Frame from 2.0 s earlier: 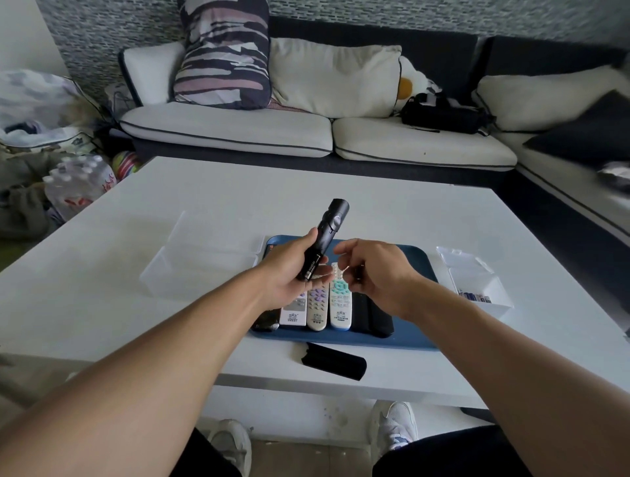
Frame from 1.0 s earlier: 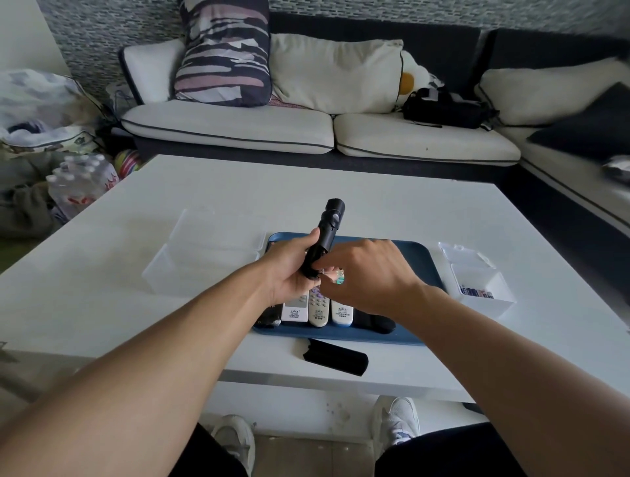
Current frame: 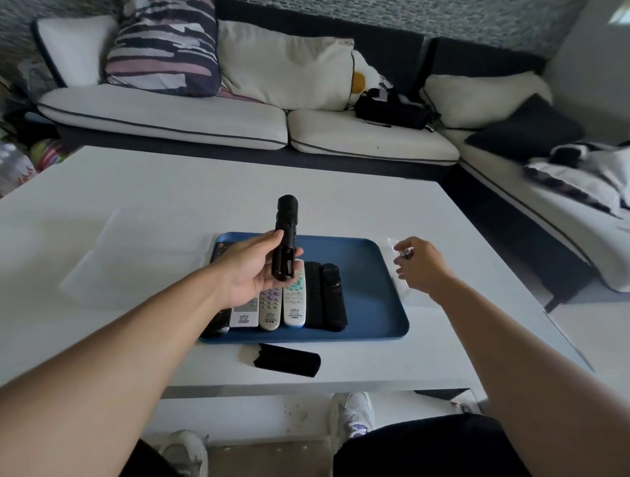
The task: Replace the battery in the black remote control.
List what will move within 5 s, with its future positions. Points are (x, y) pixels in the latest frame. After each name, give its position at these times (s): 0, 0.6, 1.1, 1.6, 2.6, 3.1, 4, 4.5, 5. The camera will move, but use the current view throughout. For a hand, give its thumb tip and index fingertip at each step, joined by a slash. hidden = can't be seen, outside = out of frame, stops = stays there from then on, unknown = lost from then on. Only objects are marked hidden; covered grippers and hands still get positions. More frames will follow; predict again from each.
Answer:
slim black remote control: (285, 237) (314, 238) (315, 239) (312, 238) (261, 230) (125, 236) (105, 244) stops
small dark battery: (407, 253) (423, 274) (416, 282) (417, 284) hidden hidden hidden hidden hidden
blue-tipped battery: hidden hidden hidden hidden hidden (192, 294) (192, 294) (188, 300) (172, 285)
blue-tipped battery: hidden hidden hidden hidden hidden (195, 294) (195, 294) (192, 300) (214, 277)
left hand: (284, 234)/(293, 239) (311, 234)/(320, 237) (312, 235)/(320, 236) (308, 234)/(319, 236) (256, 226)/(267, 228) (114, 236)/(128, 233) (97, 247)/(112, 244) stops
right hand: (400, 262)/(395, 251) (427, 277)/(427, 275) (429, 279)/(423, 278) (436, 279)/(425, 276) (371, 236)/(355, 236) (201, 266)/(190, 264) (193, 280)/(184, 293) (193, 277)/(179, 291) (182, 283)/(174, 283)

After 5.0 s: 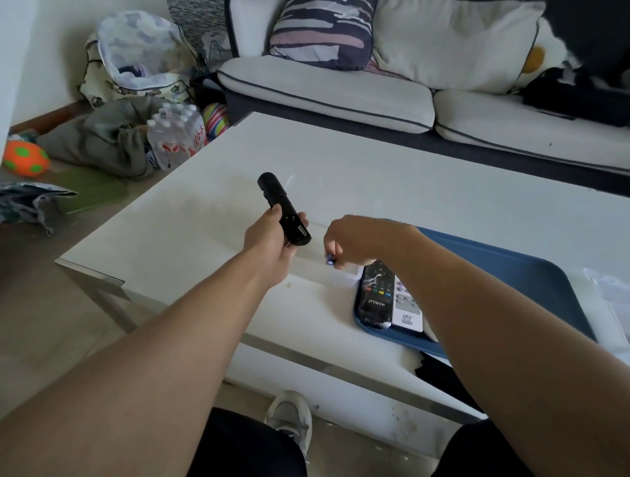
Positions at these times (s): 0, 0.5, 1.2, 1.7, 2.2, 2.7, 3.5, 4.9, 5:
slim black remote control: (285, 208) (355, 203) (514, 239) (532, 244) (498, 236) (471, 220) (463, 213) (459, 222) (455, 218)
blue-tipped battery: (332, 261) (427, 221) (510, 270) (516, 286) (488, 269) (481, 256) (476, 252) (481, 255) (476, 253)
blue-tipped battery: (389, 266) (450, 245) hidden hidden (551, 287) (530, 253) (509, 251) (516, 248) (504, 245)
left hand: (279, 209)/(287, 210) (351, 198)/(363, 201) (509, 241)/(530, 249) (533, 256)/(548, 258) (506, 249)/(503, 247) (492, 239)/(478, 226) (485, 237)/(470, 222) (485, 241)/(473, 230) (481, 240)/(466, 228)
right hand: (344, 261)/(335, 259) (430, 224)/(428, 215) (526, 259)/(526, 250) (522, 272)/(552, 257) (545, 270)/(528, 256) (532, 254)/(527, 252) (512, 263)/(511, 250) (510, 251)/(507, 242) (513, 250)/(501, 235)

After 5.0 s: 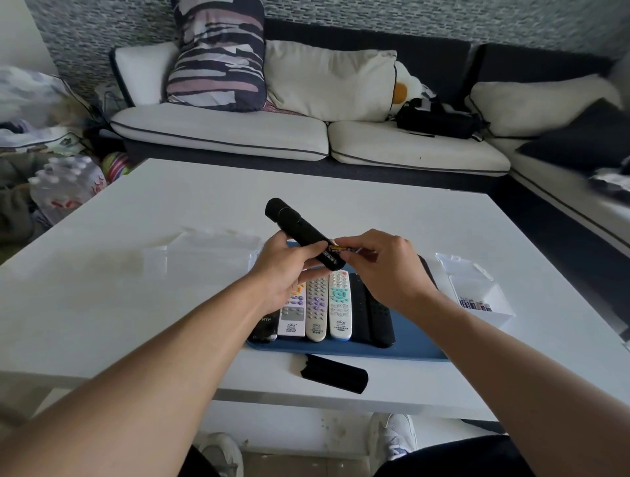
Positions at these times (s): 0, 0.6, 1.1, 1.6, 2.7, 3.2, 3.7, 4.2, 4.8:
slim black remote control: (305, 233) (312, 236) (319, 242) (298, 242) (323, 246) (323, 247) (324, 248) (354, 258) (414, 302)
black battery cover: (335, 374) (335, 374) (335, 374) (325, 372) (341, 267) (339, 268) (341, 265) (366, 277) hidden
blue-tipped battery: (330, 259) (328, 266) (331, 271) (317, 270) hidden hidden hidden hidden hidden
blue-tipped battery: (340, 249) (336, 262) (339, 268) (323, 267) hidden hidden hidden hidden hidden
left hand: (325, 247)/(318, 240) (331, 252)/(326, 241) (335, 259)/(328, 244) (317, 255)/(309, 247) (332, 253)/(333, 253) (327, 246)/(305, 222) (328, 246)/(295, 213) (347, 244)/(330, 221) (358, 305)/(369, 283)
right hand: (347, 251)/(334, 241) (335, 275)/(342, 263) (333, 277)/(352, 276) (328, 395)/(343, 366) (329, 274)/(345, 258) (349, 277)/(342, 282) (350, 269)/(343, 276) (368, 256)/(343, 268) (419, 308)/(422, 309)

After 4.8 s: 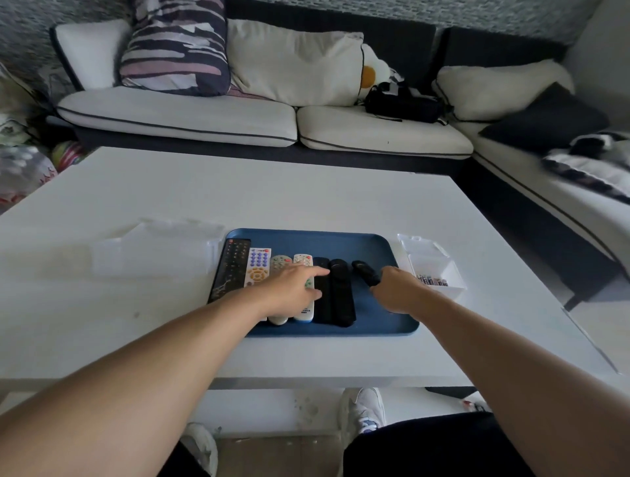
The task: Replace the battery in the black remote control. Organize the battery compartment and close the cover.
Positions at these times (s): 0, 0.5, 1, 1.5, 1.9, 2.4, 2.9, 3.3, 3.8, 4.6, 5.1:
slim black remote control: (373, 281) (363, 290) (364, 293) (362, 287) stops
large clear plastic box with hinged lid: (157, 256) (157, 256) (157, 256) (157, 256) (162, 264) (162, 261) (172, 272) stops
left hand: (319, 287)/(330, 265) (333, 300)/(348, 282) (340, 306)/(350, 286) (228, 234)/(220, 215) (189, 279)/(188, 271) (187, 279)/(187, 271) (124, 260)/(128, 251) (127, 266)/(122, 249) (129, 269)/(118, 250) (406, 271)/(385, 235) (433, 295)/(396, 242)
right hand: (380, 287)/(383, 288) (360, 299)/(369, 302) (380, 293)/(375, 299) (296, 246)/(285, 247) (222, 236)/(226, 238) (211, 195)/(198, 224) (189, 275)/(187, 262) (178, 276)/(191, 262) (175, 288)/(184, 259) (469, 265)/(467, 266) (456, 266)/(454, 249)

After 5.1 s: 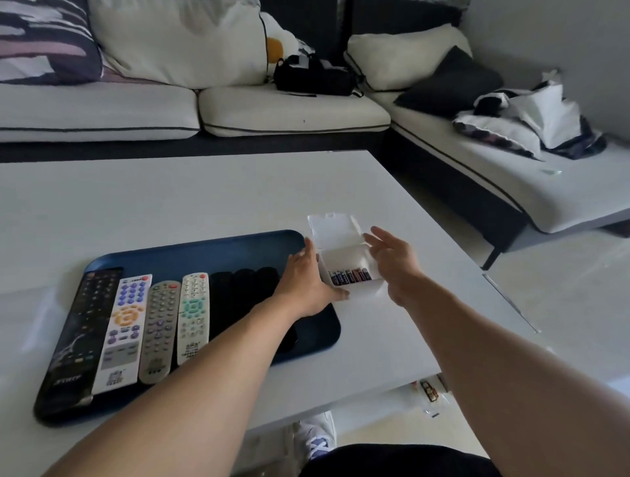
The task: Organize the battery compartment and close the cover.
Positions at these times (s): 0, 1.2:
left hand: (353, 293)/(309, 237) (354, 275)/(333, 244)
right hand: (375, 253)/(373, 234) (367, 255)/(371, 253)

